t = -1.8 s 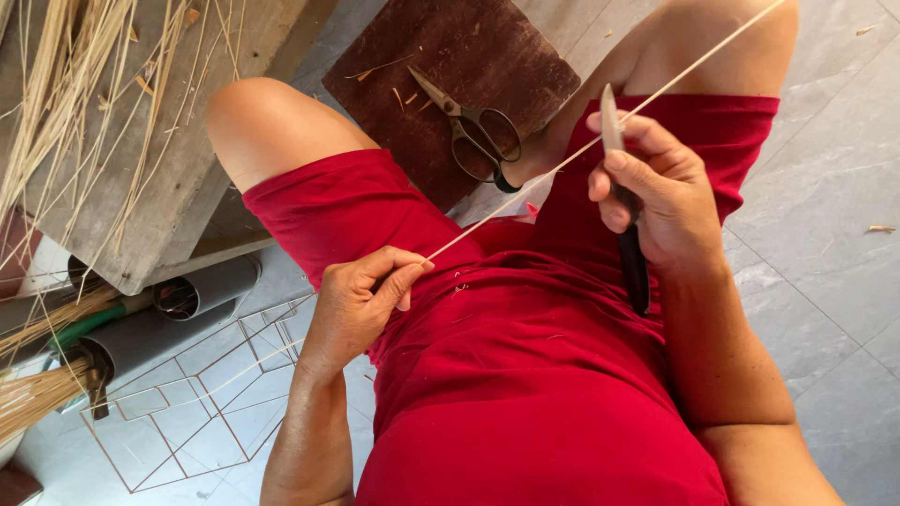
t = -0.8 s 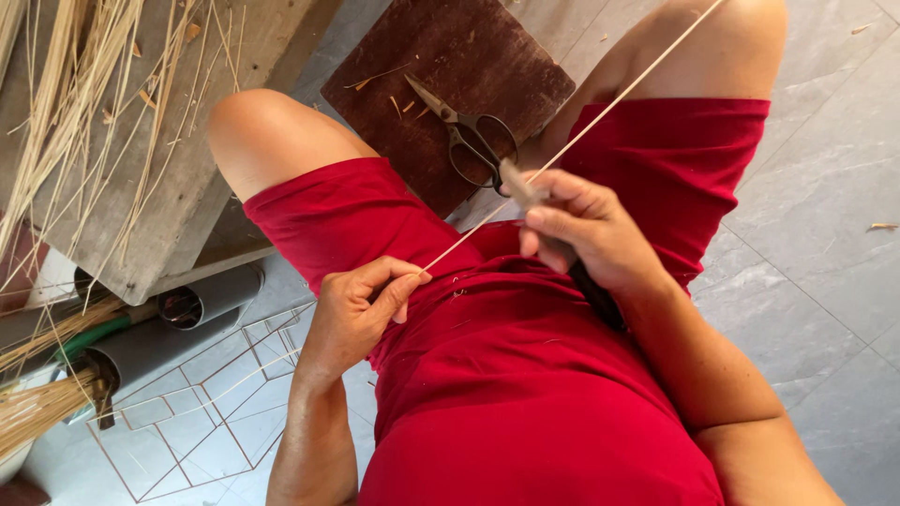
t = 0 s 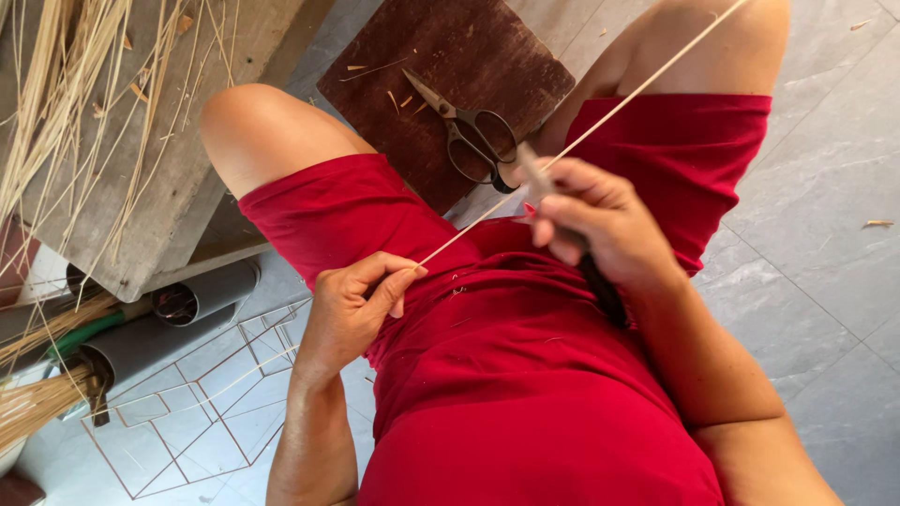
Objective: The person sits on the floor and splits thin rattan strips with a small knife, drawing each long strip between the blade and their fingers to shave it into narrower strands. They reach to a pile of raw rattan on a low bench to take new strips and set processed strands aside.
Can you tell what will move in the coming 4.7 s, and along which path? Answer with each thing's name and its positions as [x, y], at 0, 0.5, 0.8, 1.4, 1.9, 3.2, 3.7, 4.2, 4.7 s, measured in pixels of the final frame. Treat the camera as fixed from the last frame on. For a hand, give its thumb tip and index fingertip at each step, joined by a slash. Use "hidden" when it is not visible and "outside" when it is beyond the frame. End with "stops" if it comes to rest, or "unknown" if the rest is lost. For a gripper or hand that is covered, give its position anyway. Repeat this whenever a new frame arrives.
small black-handled knife: [571, 236] [549, 250] [605, 212] [561, 249] [633, 214] [587, 232] [586, 232] [593, 243] [568, 252]
long thin rattan strip: [454, 239] [467, 235] [449, 242] [458, 239] [433, 261] [463, 237] [466, 231] [482, 225] [481, 219]
left hand: [410, 270]/[421, 273] [444, 259]/[457, 243] [411, 268]/[426, 259] [434, 257]/[449, 251] [395, 282]/[409, 278] [448, 249]/[463, 243] [438, 250]/[451, 250] [469, 233]/[481, 236] [485, 223]/[496, 217]
right hand: [549, 202]/[526, 176] [524, 219]/[505, 193] [589, 169]/[573, 143] [534, 210]/[515, 186] [621, 164]/[605, 131] [560, 194]/[539, 165] [565, 194]/[546, 164] [578, 207]/[559, 161] [544, 217]/[526, 183]

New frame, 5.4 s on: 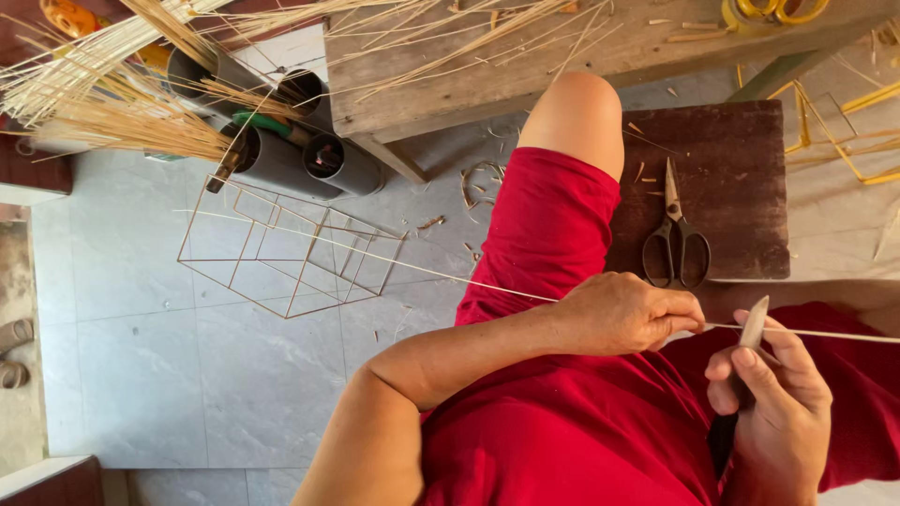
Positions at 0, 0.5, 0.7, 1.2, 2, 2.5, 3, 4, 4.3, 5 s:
small black-handled knife: [734, 389] [760, 404] [811, 412] [751, 406] [752, 405] [751, 401] [734, 394] [788, 425] [769, 405] [731, 400]
long thin rattan strip: [598, 306] [686, 332] [675, 326] [686, 326] [696, 331] [705, 335] [713, 332] [709, 322] [705, 324] [702, 329]
left hand: [694, 326]/[702, 323] [662, 332]/[675, 330] [652, 324]/[662, 323] [659, 322]/[663, 323] [689, 335]/[704, 326] [692, 338]/[711, 328] [692, 344]/[717, 334] [684, 327]/[704, 315] [688, 325]/[702, 316] [684, 332]/[706, 323]
right hand: [743, 346]/[741, 313] [769, 361]/[769, 332] [829, 371]/[831, 341] [756, 359]/[752, 328] [755, 360]/[748, 327] [753, 356]/[741, 331] [733, 356]/[729, 338] [800, 377]/[808, 332] [765, 357]/[764, 322] [742, 356]/[736, 332]

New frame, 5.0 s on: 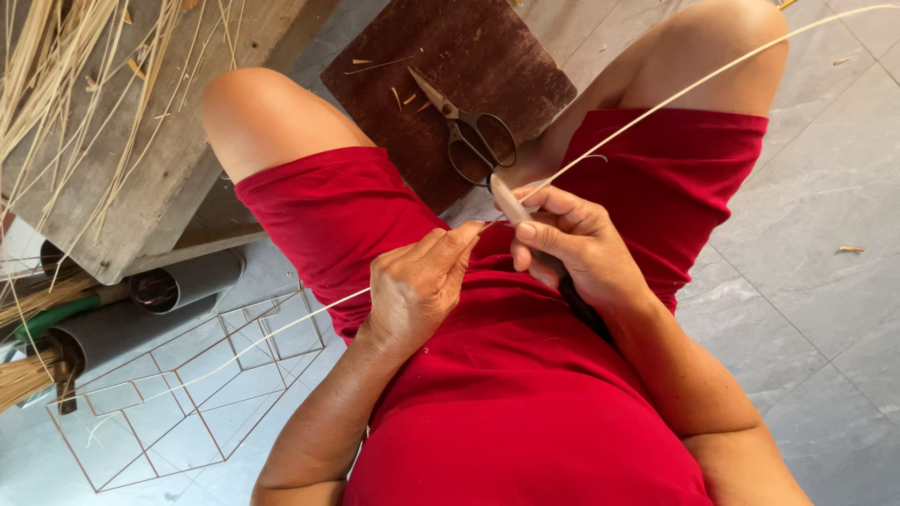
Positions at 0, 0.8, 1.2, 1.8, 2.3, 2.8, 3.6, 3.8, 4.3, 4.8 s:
small black-handled knife: [551, 260] [577, 242] [555, 257] [548, 276] [536, 299] [539, 303] [574, 242] [558, 244] [660, 195] [646, 200]
long thin rattan strip: [485, 225] [460, 219] [465, 215] [479, 223] [498, 213] [479, 162] [515, 165] [501, 189] [476, 209] [469, 211]
left hand: [470, 241]/[474, 224] [448, 232]/[452, 221] [453, 229]/[457, 218] [471, 231]/[476, 218] [484, 219]/[498, 218] [462, 171]/[487, 176] [504, 173]/[515, 170] [501, 190]/[506, 183] [455, 222]/[459, 218] [450, 222]/[457, 214]
right hand: [533, 219]/[518, 200] [553, 210]/[571, 129] [532, 242]/[517, 190] [523, 256]/[496, 214] [508, 291]/[470, 261] [516, 305]/[474, 281] [553, 217]/[541, 154] [530, 212]/[515, 174] [660, 137]/[652, 96] [633, 157]/[618, 125]

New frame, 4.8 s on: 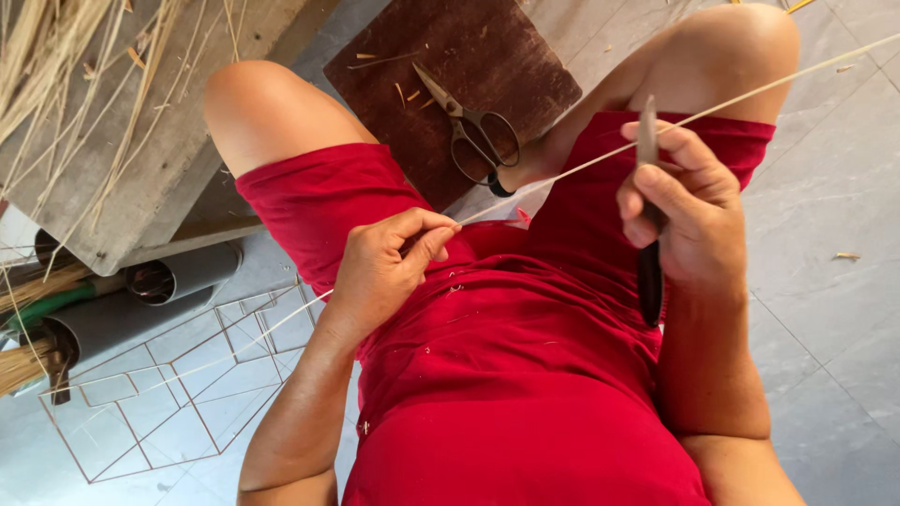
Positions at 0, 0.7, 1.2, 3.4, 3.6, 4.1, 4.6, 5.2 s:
small black-handled knife: [648, 214] [761, 193] hidden outside outside outside outside [434, 69]
long thin rattan strip: [471, 219] [451, 235] [309, 228] hidden hidden hidden hidden hidden
long thin rattan strip: hidden hidden hidden hidden hidden outside outside [284, 50]
left hand: [452, 230]/[459, 222] [426, 248]/[430, 238] [261, 258]/[274, 241] outside outside outside outside [238, 181]/[231, 169]
right hand: [636, 171]/[623, 138] [798, 115]/[800, 97] unknown

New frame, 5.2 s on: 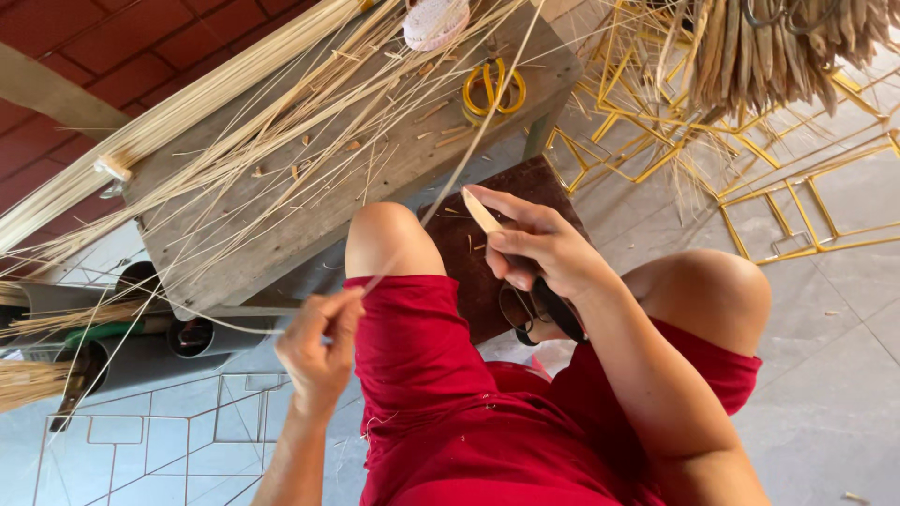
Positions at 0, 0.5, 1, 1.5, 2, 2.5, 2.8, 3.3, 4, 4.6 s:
small black-handled knife: [525, 267] [531, 215] [508, 267] [594, 351] [577, 412] [597, 400] [574, 418] [627, 401] [582, 419] [582, 420]
long thin rattan strip: [422, 225] [447, 238] [466, 238] [565, 304] [585, 342] [604, 352] [568, 323] [597, 332] [583, 319] [610, 323]
left hand: [353, 300]/[354, 290] [313, 385]/[317, 374] [375, 376]/[383, 349] [411, 385]/[428, 379] [519, 376]/[536, 365] [519, 396]/[533, 386] [505, 377]/[517, 363] [500, 385]/[515, 378] [490, 384]/[505, 384] [509, 383]/[522, 378]
right hand: [496, 235]/[470, 196] [507, 151]/[489, 142] [482, 212]/[472, 211] [581, 308]/[569, 293] [560, 376]/[547, 350] [582, 373]/[571, 355] [555, 403]/[585, 328] [623, 371]/[647, 327] [569, 393]/[571, 333] [585, 381]/[579, 335]

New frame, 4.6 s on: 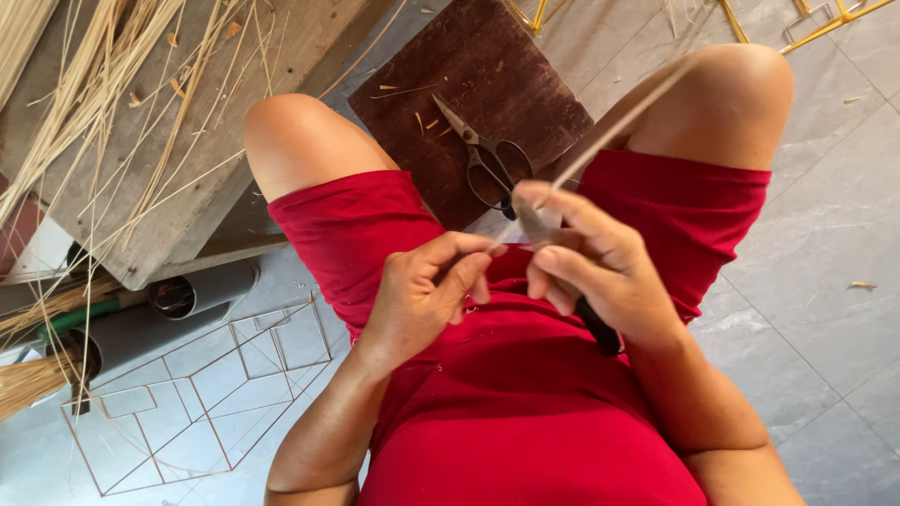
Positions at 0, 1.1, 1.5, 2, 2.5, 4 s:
small black-handled knife: [565, 278] [545, 299] [547, 300] [548, 300] [546, 303] [550, 290]
long thin rattan strip: [584, 159] [600, 142] [618, 145] [617, 141] [618, 142] [646, 143]
left hand: [478, 259]/[494, 250] [480, 254]/[491, 264] [486, 261]/[496, 284] stops
right hand: [562, 235]/[548, 183] [521, 277]/[498, 223] [520, 283]/[497, 248] [523, 286]/[507, 268] [521, 288]/[499, 262] [532, 270]/[519, 241]

